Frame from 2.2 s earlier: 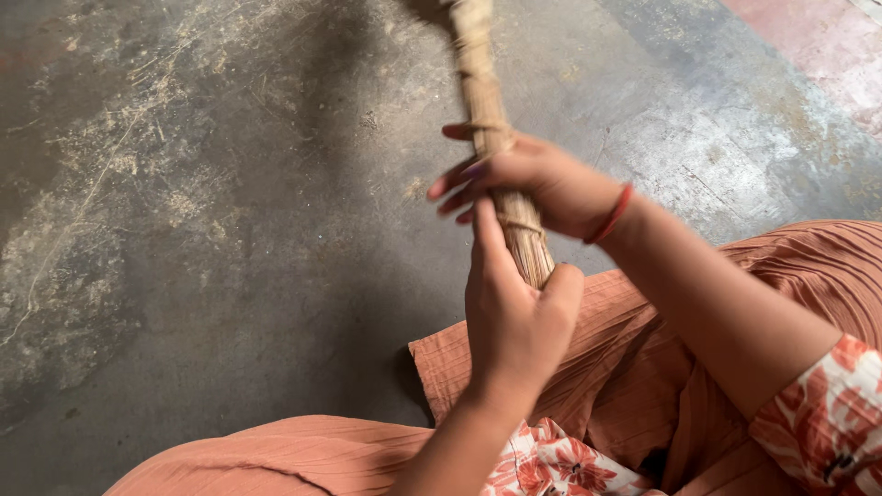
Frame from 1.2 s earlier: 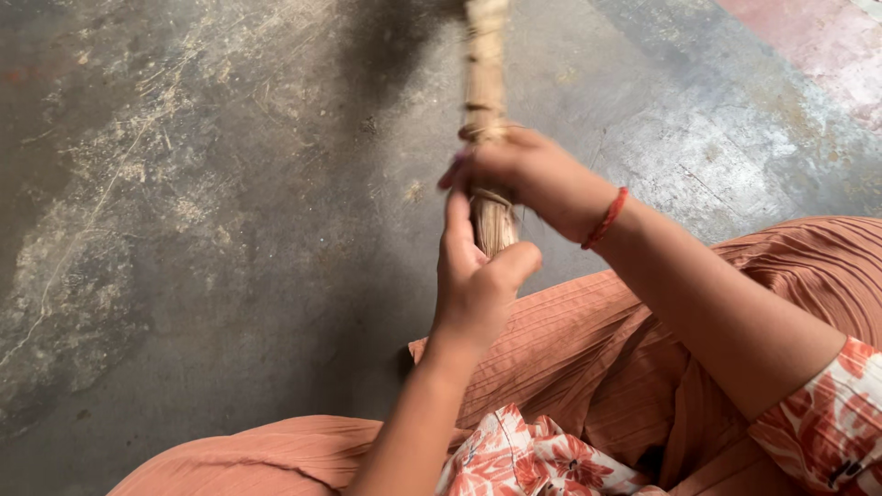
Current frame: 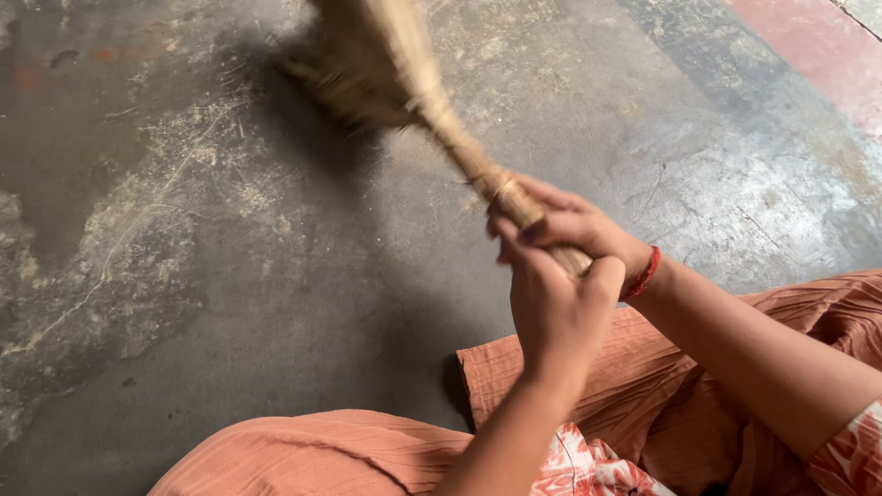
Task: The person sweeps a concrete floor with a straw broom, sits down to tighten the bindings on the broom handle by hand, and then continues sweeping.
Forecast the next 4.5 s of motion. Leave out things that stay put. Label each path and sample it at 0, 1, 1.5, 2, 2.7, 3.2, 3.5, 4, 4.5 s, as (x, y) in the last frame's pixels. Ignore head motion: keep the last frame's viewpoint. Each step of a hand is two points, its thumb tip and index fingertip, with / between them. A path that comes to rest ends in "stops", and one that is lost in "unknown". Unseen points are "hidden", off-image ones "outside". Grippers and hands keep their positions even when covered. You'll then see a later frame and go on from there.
straw broom: (433, 109) (380, 171) (570, 55) (337, 214) (582, 21) (457, 109) (623, 62) (404, 148) (539, 55)
left hand: (606, 263)/(492, 200) (609, 276)/(492, 236) (614, 271)/(552, 172) (580, 273)/(462, 245) (577, 241)/(521, 163) (566, 261)/(515, 223) (592, 250)/(545, 177) (574, 257)/(504, 234) (588, 255)/(522, 200)
right hand: (529, 231)/(486, 181) (523, 275)/(462, 230) (567, 221)/(553, 157) (547, 229)/(468, 230) (536, 227)/(528, 157) (509, 246)/(501, 218) (548, 223)/(563, 186) (512, 268)/(491, 215) (534, 234)/(534, 192)

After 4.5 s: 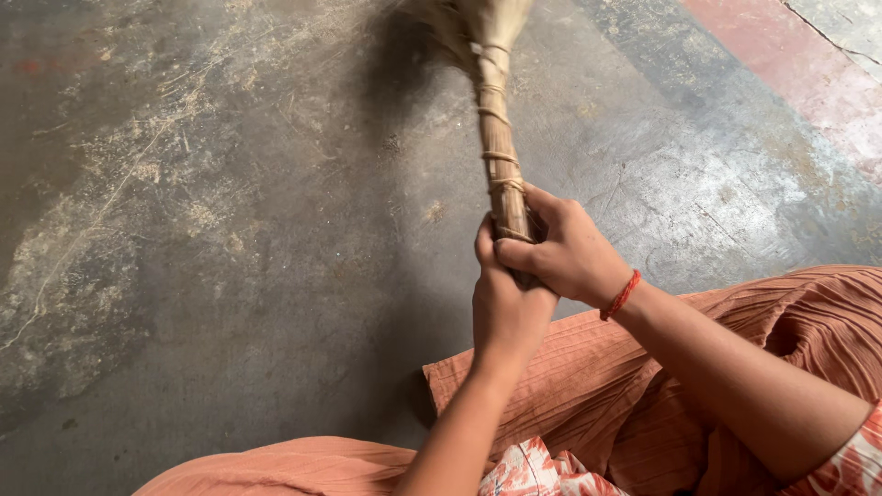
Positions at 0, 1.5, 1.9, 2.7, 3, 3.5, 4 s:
straw broom: (492, 66) (367, 149) (541, 70) (464, 79) (522, 77) (447, 104) (398, 105)
left hand: (552, 267)/(484, 212) (534, 270)/(477, 237) (554, 283)/(519, 200) (535, 264)/(483, 197) (570, 275)/(489, 205) (569, 276)/(509, 238) (587, 290)/(553, 264)
right hand: (497, 249)/(497, 204) (464, 280)/(451, 208) (507, 250)/(510, 183) (480, 240)/(483, 184) (505, 238)/(502, 171) (486, 256)/(484, 200) (496, 283)/(465, 203)

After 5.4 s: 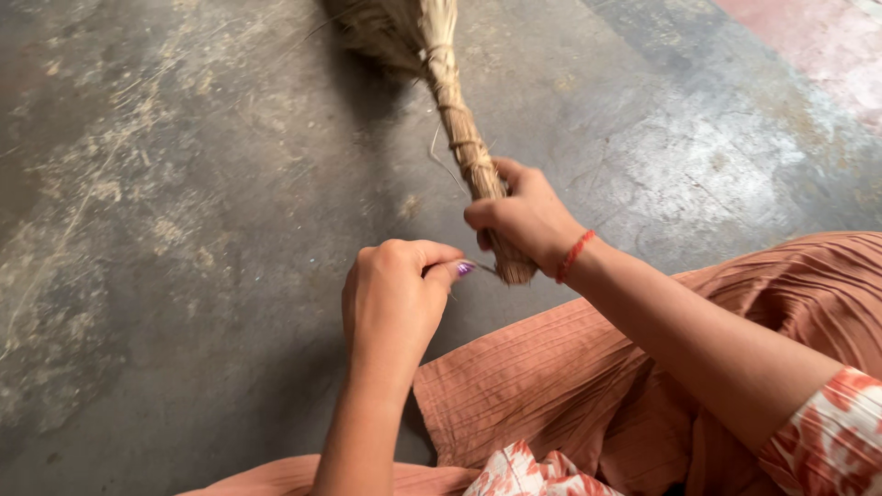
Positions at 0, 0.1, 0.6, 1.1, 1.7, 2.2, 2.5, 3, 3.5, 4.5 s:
straw broom: (441, 72) (467, 46) (337, 150) (489, 61) (319, 176) (466, 87) (287, 182) (557, 86) (296, 163) (295, 167)
left hand: (460, 264)/(456, 256) (452, 251)/(450, 245) (390, 219)/(434, 225) (490, 207)/(499, 204) (448, 228)/(435, 224) (489, 205)/(473, 182) (466, 226)/(429, 224) (511, 212)/(482, 189) (459, 215)/(424, 215) (386, 203)/(403, 217)
right hand: (472, 219)/(470, 170) (480, 205)/(487, 144) (436, 278)/(405, 235) (490, 207)/(488, 151) (446, 282)/(412, 230) (469, 225)/(466, 149) (447, 267)/(412, 210) (494, 197)/(529, 140) (439, 264)/(417, 207) (440, 262)/(401, 197)

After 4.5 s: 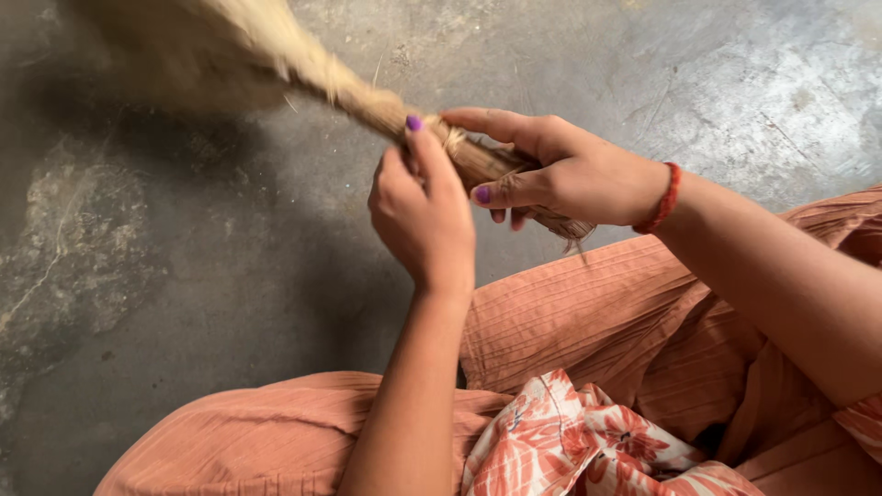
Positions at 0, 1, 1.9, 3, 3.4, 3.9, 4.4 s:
straw broom: (328, 77) (371, 28) (308, 116) (422, 18) (279, 21) outside (305, 13)
left hand: (424, 126)/(439, 147) (509, 170)/(463, 66) (418, 141)/(389, 148) (510, 145)/(444, 126) (475, 138)/(399, 134) (516, 139)/(479, 123) (456, 123)/(438, 138)
right hand: (483, 192)/(442, 120) (516, 175)/(478, 102) (484, 224)/(444, 153) (484, 208)/(503, 160) (470, 215)/(460, 151) (491, 169)/(494, 133) (464, 195)/(447, 130)

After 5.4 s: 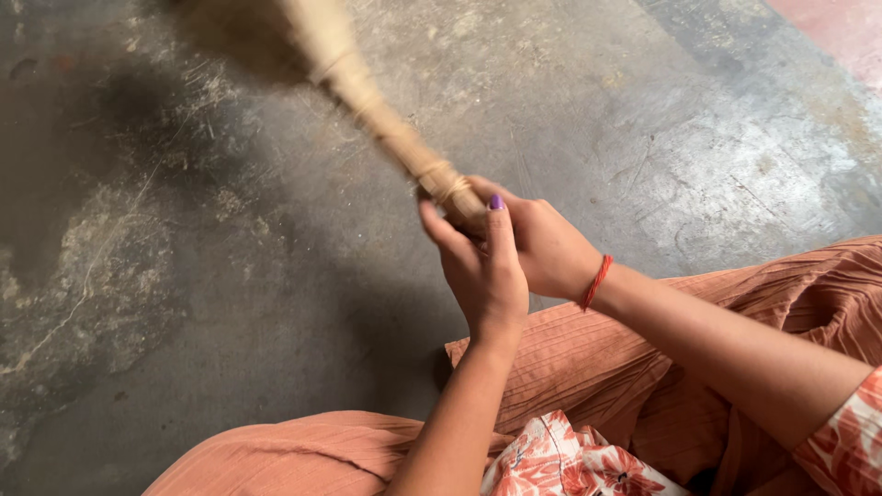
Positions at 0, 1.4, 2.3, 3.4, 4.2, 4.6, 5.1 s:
straw broom: (345, 80) (362, 143) (422, 124) (441, 92) (308, 182) (516, 64) (272, 203)
left hand: (496, 203)/(424, 189) (520, 205)/(423, 212) (553, 217)/(492, 204) (510, 195)/(494, 195) (476, 208)/(434, 217) (546, 209)/(524, 177) (440, 210)/(422, 228)
right hand: (470, 245)/(461, 186) (473, 246)/(472, 213) (522, 210)/(521, 185) (493, 237)/(500, 200) (490, 253)/(473, 204) (524, 225)/(545, 170) (480, 272)/(449, 209)

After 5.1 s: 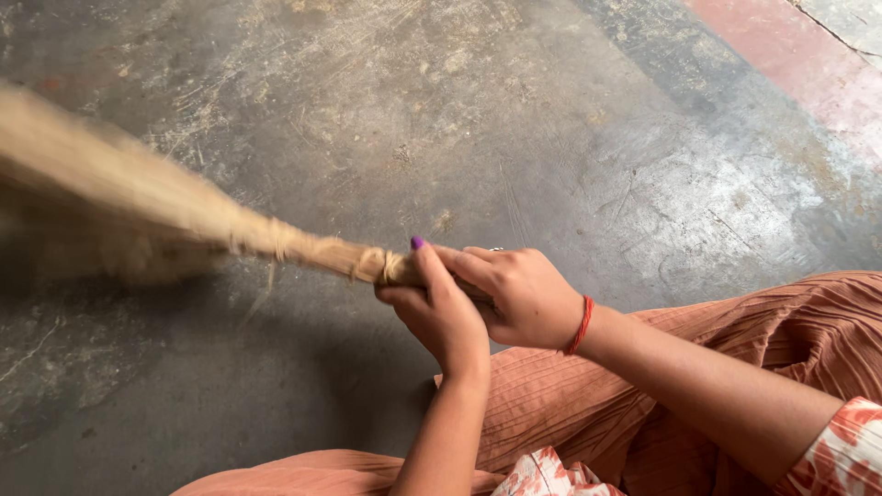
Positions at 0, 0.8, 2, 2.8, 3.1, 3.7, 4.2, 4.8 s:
straw broom: (259, 234) (358, 107) (265, 252) (269, 142) (310, 204) (429, 129) (452, 172) (170, 294)
left hand: (423, 241)/(407, 258) (463, 229)/(436, 227) (416, 243)/(396, 246) (446, 235)/(396, 228) (438, 239)/(400, 255) (481, 275)/(449, 247) (505, 258)/(498, 276) (335, 261)/(380, 304)
right hand: (462, 302)/(431, 241) (468, 303)/(468, 231) (450, 296)/(419, 223) (467, 309)/(459, 215) (456, 302)/(448, 227) (449, 337)/(459, 251) (468, 316)/(465, 313) (326, 421)/(322, 418)

